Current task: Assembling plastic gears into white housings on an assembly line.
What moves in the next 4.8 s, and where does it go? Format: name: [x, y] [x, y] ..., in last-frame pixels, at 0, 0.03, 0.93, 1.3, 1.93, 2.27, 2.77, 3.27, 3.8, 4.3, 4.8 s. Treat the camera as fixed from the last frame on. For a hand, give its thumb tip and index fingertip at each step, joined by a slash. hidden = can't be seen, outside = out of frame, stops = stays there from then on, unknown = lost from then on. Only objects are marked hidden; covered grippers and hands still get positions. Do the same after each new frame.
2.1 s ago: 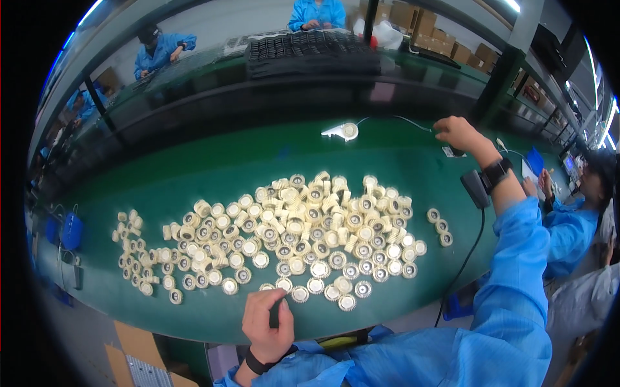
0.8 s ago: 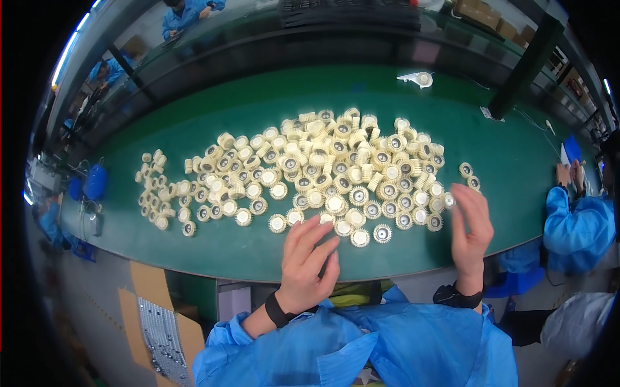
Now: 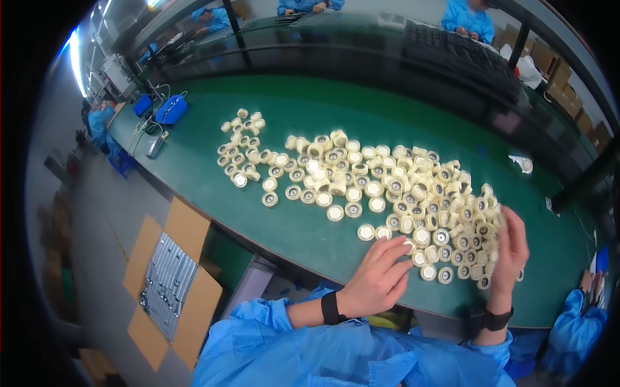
cream plastic gear: [504, 223] [510, 224] [532, 274] stops
cream plastic gear: hidden hidden hidden hidden hidden hidden hidden [490, 213] [487, 203] [510, 213] hidden
right hand: [501, 229]/[504, 213] [511, 230]/[513, 214] [529, 276]/[539, 268] [509, 274]/[533, 262] [510, 253]/[520, 233] [518, 251]/[527, 234] [499, 239]/[507, 216] [511, 237]/[519, 219] [497, 212]/[489, 195] [515, 215]/[516, 207] [510, 224]/[510, 210]

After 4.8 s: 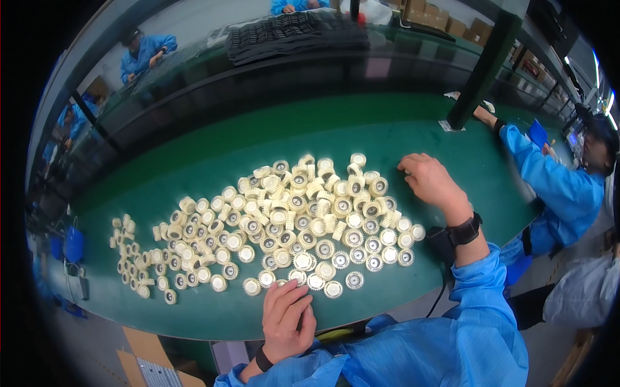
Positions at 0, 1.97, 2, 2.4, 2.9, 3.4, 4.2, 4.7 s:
cream plastic gear: hidden hidden hidden [360, 187] [376, 191] [393, 184] [404, 188] [404, 188]
right hand: [407, 178]/[399, 165] [343, 172]/[332, 149] [339, 174]/[329, 151] [364, 176]/[356, 163] [390, 191]/[377, 186] [398, 189]/[392, 181] [425, 233]/[417, 221] [400, 231]/[394, 216]

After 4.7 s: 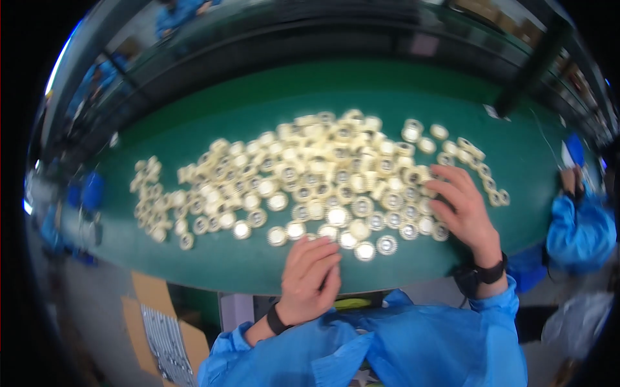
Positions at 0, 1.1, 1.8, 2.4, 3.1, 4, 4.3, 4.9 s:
cream plastic gear: hidden hidden hidden hidden hidden [387, 187] [387, 169] [395, 178]
white housing with wire: [114, 139] [114, 139] [114, 139] [114, 139] [114, 139] [114, 139] [114, 139] [169, 108]
left hand: [332, 266]/[340, 257] [338, 260]/[336, 237] [382, 261]/[383, 238] [364, 250]/[364, 229] [357, 240]/[366, 231] [197, 215]/[195, 202] [115, 79]/[121, 80] [169, 108]/[163, 110]
right hand: [437, 203]/[434, 186] [463, 183]/[462, 165] [455, 185]/[460, 166] [445, 180]/[449, 165] [381, 260]/[378, 241] [385, 207]/[384, 171] [386, 185]/[387, 154] [395, 195]/[396, 160]

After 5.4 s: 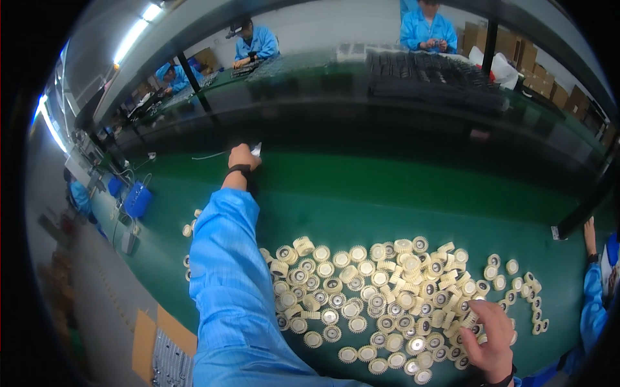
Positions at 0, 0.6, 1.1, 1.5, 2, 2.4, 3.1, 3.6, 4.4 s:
cream plastic gear: [470, 320] [431, 273] [455, 234] [457, 255] [405, 253] [450, 300] [438, 314] [433, 305] [495, 183]
white housing with wire: [256, 151] [208, 104] [419, 334] [424, 332] [389, 299] [420, 289] [428, 299] [417, 277] [494, 178]
left hand: [256, 159]/[248, 153] [170, 117]/[183, 113] outside [443, 385]/[465, 383] [402, 376]/[436, 347] [437, 362]/[459, 342] outside/[459, 355] [445, 364]/[457, 335] [430, 373]/[442, 365]
right hand: [463, 331]/[473, 307] [451, 330]/[463, 309] [544, 344]/[538, 309] [542, 366]/[545, 334] [508, 381]/[524, 351] [478, 376]/[497, 351] [457, 384]/[471, 367] [440, 385]/[467, 343] [509, 205]/[507, 184]

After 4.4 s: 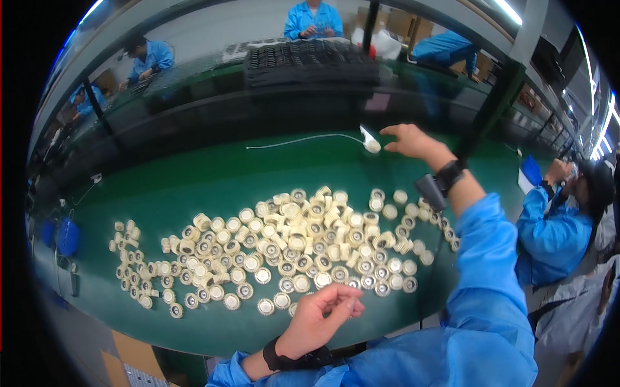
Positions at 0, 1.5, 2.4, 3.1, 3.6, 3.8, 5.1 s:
left hand: [351, 303]/[361, 294] [316, 263]/[317, 255] [312, 262]/[314, 261] [315, 266]/[317, 262] [318, 269]/[319, 264] [318, 269]/[319, 265] [314, 266]/[316, 263]
right hand: [388, 149]/[383, 133] [333, 272]/[328, 257] [330, 273]/[326, 259] stops

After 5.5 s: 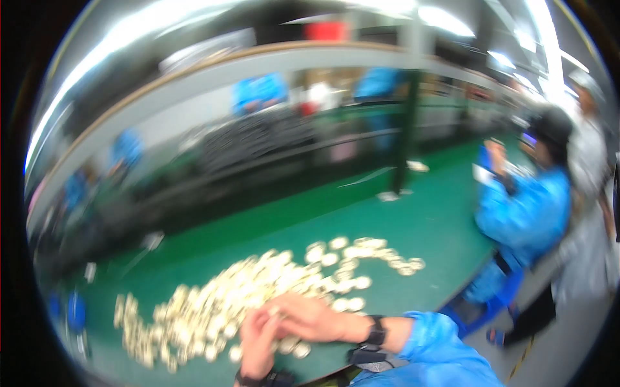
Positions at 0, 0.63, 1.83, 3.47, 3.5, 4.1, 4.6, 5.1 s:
cream plastic gear: [275, 312] [286, 306] [286, 319] [291, 299] [288, 304] [308, 327] [304, 331] [303, 335]
white housing with wire: [153, 240] [153, 240] [153, 240] outside outside [293, 336] [305, 341] [309, 344]
left hand: [275, 320]/[271, 310] [288, 313]/[286, 308] [177, 219]/[170, 220] outside/[212, 374] outside/[218, 371] [268, 330]/[286, 318] [281, 333]/[292, 324] [284, 333]/[297, 324]
right hand: [282, 323]/[272, 307] [296, 317]/[283, 300] [294, 326]/[282, 308] [294, 310]/[288, 288] [293, 312]/[287, 290] [315, 336]/[308, 316] [310, 338]/[302, 320] [311, 343]/[304, 325]

